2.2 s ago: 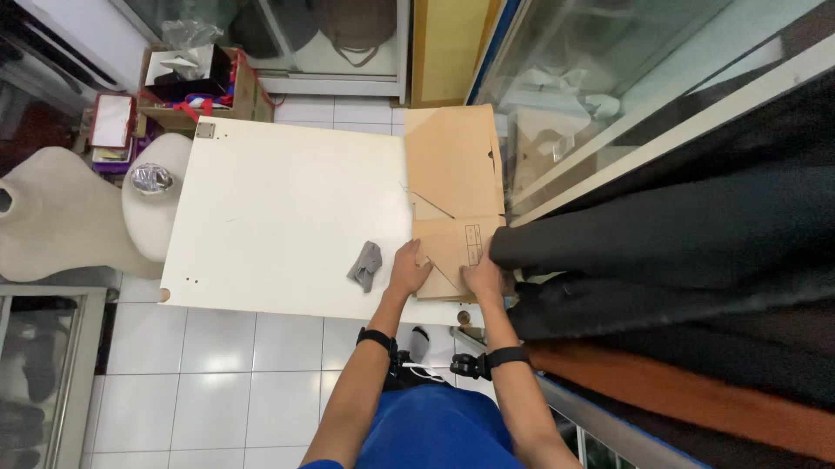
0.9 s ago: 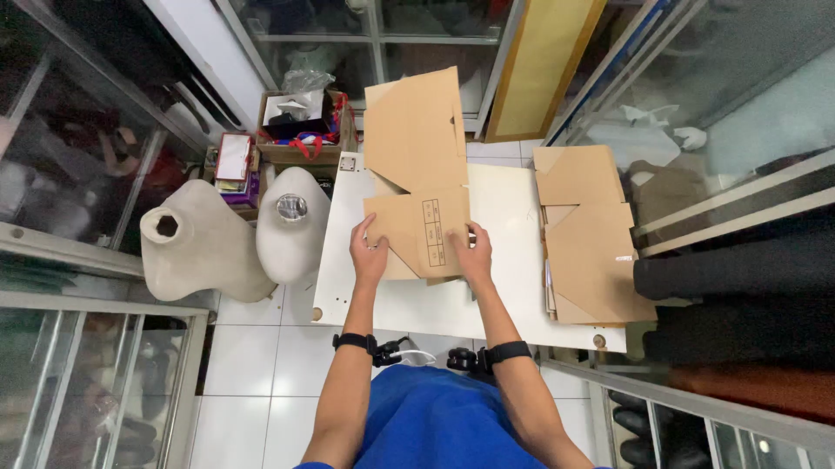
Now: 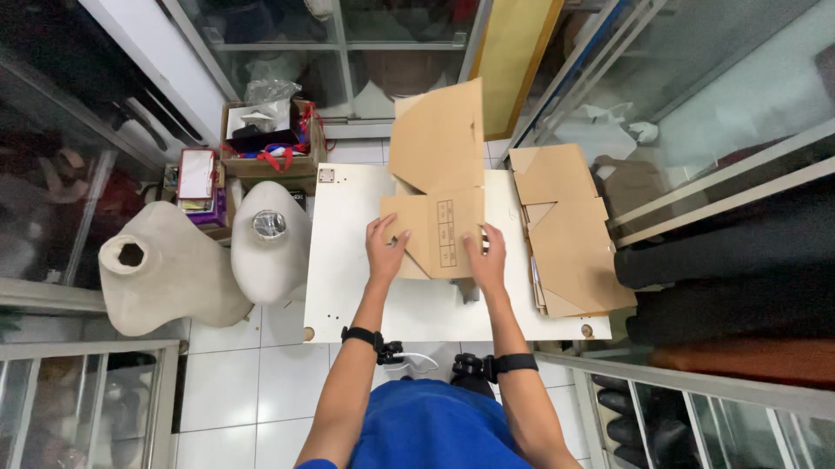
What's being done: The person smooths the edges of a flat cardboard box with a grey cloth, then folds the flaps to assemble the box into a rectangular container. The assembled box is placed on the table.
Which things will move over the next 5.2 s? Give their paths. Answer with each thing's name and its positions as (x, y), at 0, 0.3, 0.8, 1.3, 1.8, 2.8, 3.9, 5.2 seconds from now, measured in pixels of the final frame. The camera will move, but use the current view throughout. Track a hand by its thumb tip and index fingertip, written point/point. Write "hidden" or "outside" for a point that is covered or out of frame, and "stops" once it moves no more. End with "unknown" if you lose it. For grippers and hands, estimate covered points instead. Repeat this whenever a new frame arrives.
flat brown cardboard box: (441, 189) (399, 208) (396, 221) (401, 217) stops
grey cloth: (468, 289) (468, 289) (468, 289) (503, 261) (455, 242) (440, 218) (453, 232) (428, 221)
left hand: (408, 233)/(394, 215) (361, 252)/(346, 236) (383, 260)/(366, 234) (409, 266)/(402, 233) (407, 232)/(395, 207) (402, 213)/(392, 193) (405, 215)/(394, 193) (403, 207)/(393, 191)
right hand: (467, 236)/(478, 222) (417, 253)/(428, 234) (444, 270)/(457, 254) (486, 270)/(499, 252) (460, 250)/(461, 235) (440, 229)/(445, 210) (477, 217)/(481, 211) (422, 233)/(422, 205)

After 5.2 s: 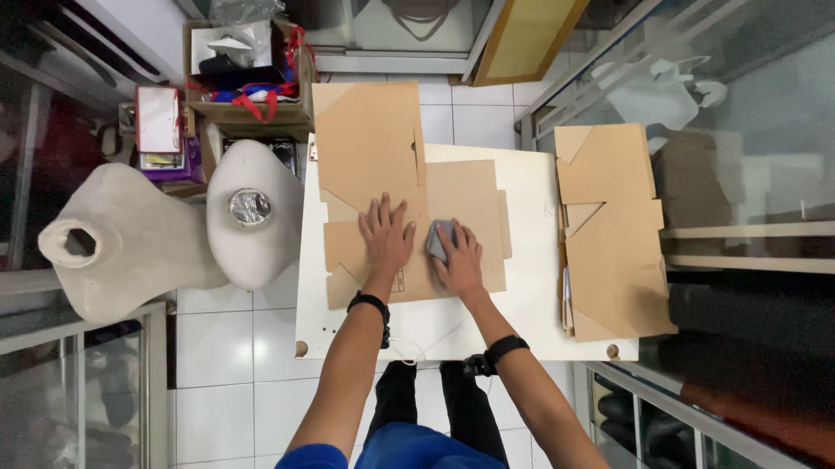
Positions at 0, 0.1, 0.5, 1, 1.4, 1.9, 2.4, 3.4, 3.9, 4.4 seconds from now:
grey cloth: (444, 240) (446, 239) (435, 200) (437, 172) (441, 244) (453, 195) (492, 233) (499, 229) (503, 215) (475, 183)
left hand: (413, 225)/(402, 201) (411, 223)/(402, 202) (405, 223)/(401, 198) (406, 218)/(402, 195) (410, 226)/(410, 199) (419, 231)/(419, 203) (436, 245)/(421, 197) (432, 264)/(415, 187) stops
right hand: (435, 261)/(438, 225) (440, 263)/(443, 224) (416, 212)/(430, 182) (416, 178)/(430, 146) (423, 258)/(430, 220) (436, 203)/(448, 168) (474, 244)/(491, 211) (481, 237)/(499, 206) (480, 215)/(509, 192) (458, 192)/(470, 157)

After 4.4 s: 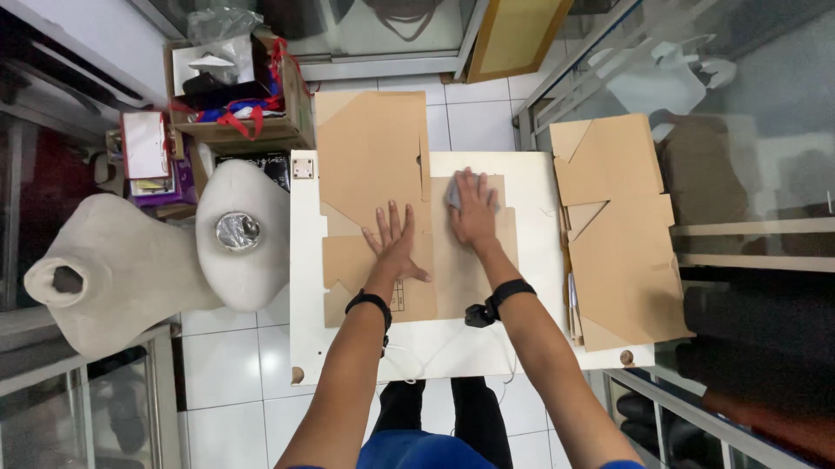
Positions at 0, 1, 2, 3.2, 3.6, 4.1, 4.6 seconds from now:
grey cloth: (468, 194) (446, 237) (453, 253) (517, 281) (460, 316) (436, 292) (410, 271)
left hand: (429, 286)/(406, 206) (420, 290)/(410, 205) (430, 298)/(413, 241) (419, 314)/(408, 241) (423, 311)/(392, 256) (368, 315)/(307, 257) (359, 323)/(319, 246)
right hand: (451, 204)/(461, 168) (426, 250)/(436, 216) (428, 266)/(438, 231) (495, 292)/(515, 261) (441, 339)/(443, 302) (432, 306)/(435, 276) (394, 286)/(406, 252)

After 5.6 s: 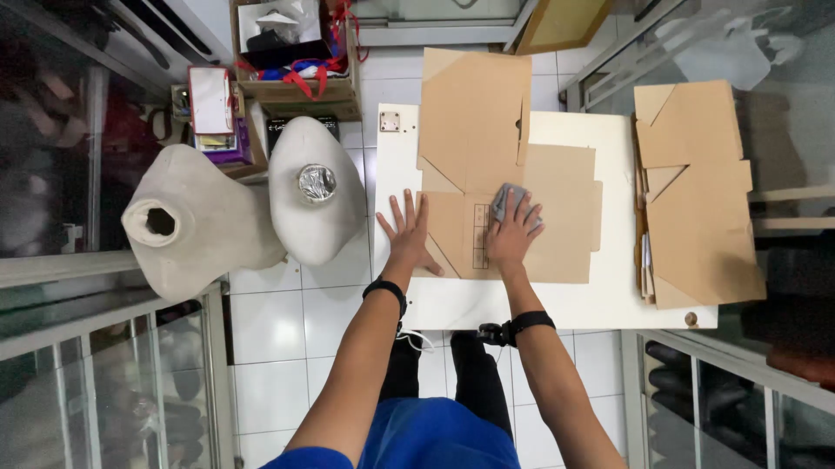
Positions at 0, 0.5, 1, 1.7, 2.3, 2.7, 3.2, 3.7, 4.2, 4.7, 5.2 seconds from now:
grey cloth: (514, 210) (481, 255) (476, 259) (472, 258) (473, 194) (406, 220) (446, 269) (454, 210) (463, 216) (471, 213) (458, 203)
left hand: (439, 278)/(421, 195) (440, 280)/(421, 196) (491, 279)/(486, 239) (500, 280)/(492, 248) (502, 208)/(490, 178) (434, 226)/(418, 201) (481, 275)/(467, 249) (477, 219)/(458, 192) (468, 218)/(439, 196) (460, 215)/(446, 209) (447, 217)/(431, 205)
right hand: (496, 222)/(513, 190) (463, 274)/(472, 242) (504, 222)/(503, 201) (515, 224)/(510, 201) (513, 225)/(512, 201) (509, 227)/(509, 201) (513, 225)/(512, 201) (516, 222)/(517, 197) stops

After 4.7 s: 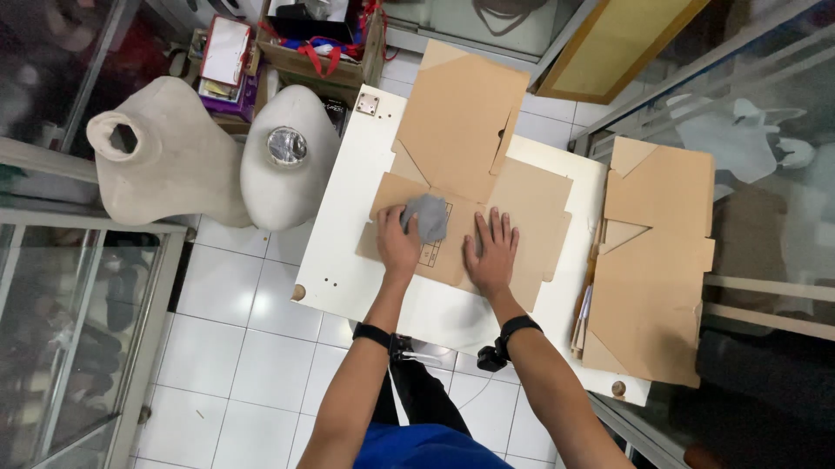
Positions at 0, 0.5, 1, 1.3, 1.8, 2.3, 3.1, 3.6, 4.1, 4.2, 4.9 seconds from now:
flat brown cardboard box: (467, 186) (467, 186) (467, 186) (467, 186) (467, 186) (467, 186) (467, 186) (467, 186) (484, 188) (474, 195) (445, 237)
grey cloth: (425, 218) (419, 206) (418, 200) (387, 180) (466, 215) (418, 195) (418, 254) (465, 238) (463, 191) (451, 199) (431, 242)
left hand: (415, 216)/(403, 207) (405, 217)/(393, 202) (449, 221)/(427, 190) (409, 194)/(390, 163) (479, 238)/(485, 208) (431, 216)/(433, 187) (438, 275)/(432, 241) (475, 262)/(480, 227) (475, 213)/(473, 177) (469, 218)/(464, 183) (447, 267)/(446, 231)
right hand: (468, 239)/(479, 213) (468, 240)/(479, 215) (469, 239)/(479, 215) (473, 239)/(481, 214) (481, 240)/(482, 227) (490, 246)/(490, 217) (479, 242)/(485, 218) (504, 249)/(503, 222) (475, 242)/(492, 216) (466, 253)/(481, 219) (465, 250)/(467, 219)

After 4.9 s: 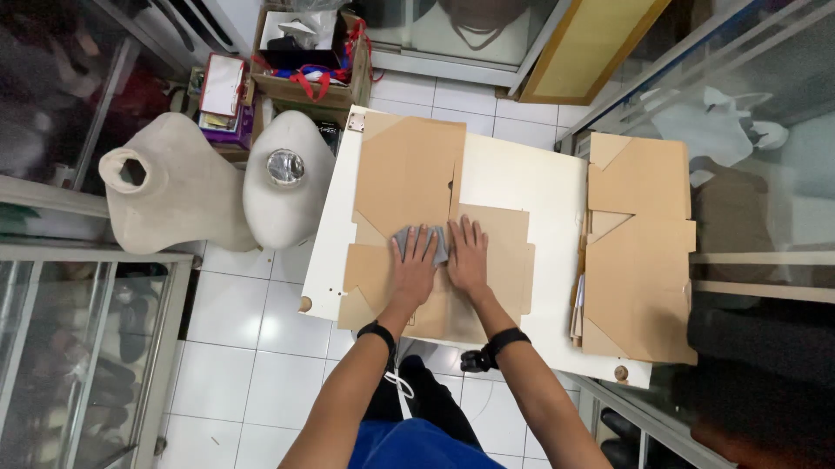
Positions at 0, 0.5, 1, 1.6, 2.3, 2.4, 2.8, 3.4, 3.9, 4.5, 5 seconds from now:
flat brown cardboard box: (432, 237) (433, 229) (433, 229) (433, 224) (430, 215) (429, 214) (428, 220) (428, 229) stops
grey cloth: (420, 244) (437, 221) (435, 197) (421, 201) (416, 198) (411, 198) (410, 197) (415, 200) (414, 202) (424, 185) (407, 147)
left hand: (438, 266)/(434, 232) (449, 242)/(452, 210) (449, 216)/(446, 181) (437, 220)/(431, 189) (417, 211)/(414, 193) (411, 208)/(404, 191) (407, 208)/(402, 192) (409, 210)/(406, 193) (408, 211)/(407, 196) (420, 197)/(416, 181) (408, 164)/(405, 139)
right hand: (453, 248)/(452, 219) (457, 233)/(461, 198) (461, 223)/(464, 199) (452, 224)/(457, 196) (427, 189)/(436, 173) (421, 187)/(427, 173) (451, 189)/(451, 181) (462, 177)/(460, 166) (456, 179)/(459, 169) (458, 178)/(457, 151) (455, 150)/(462, 129)

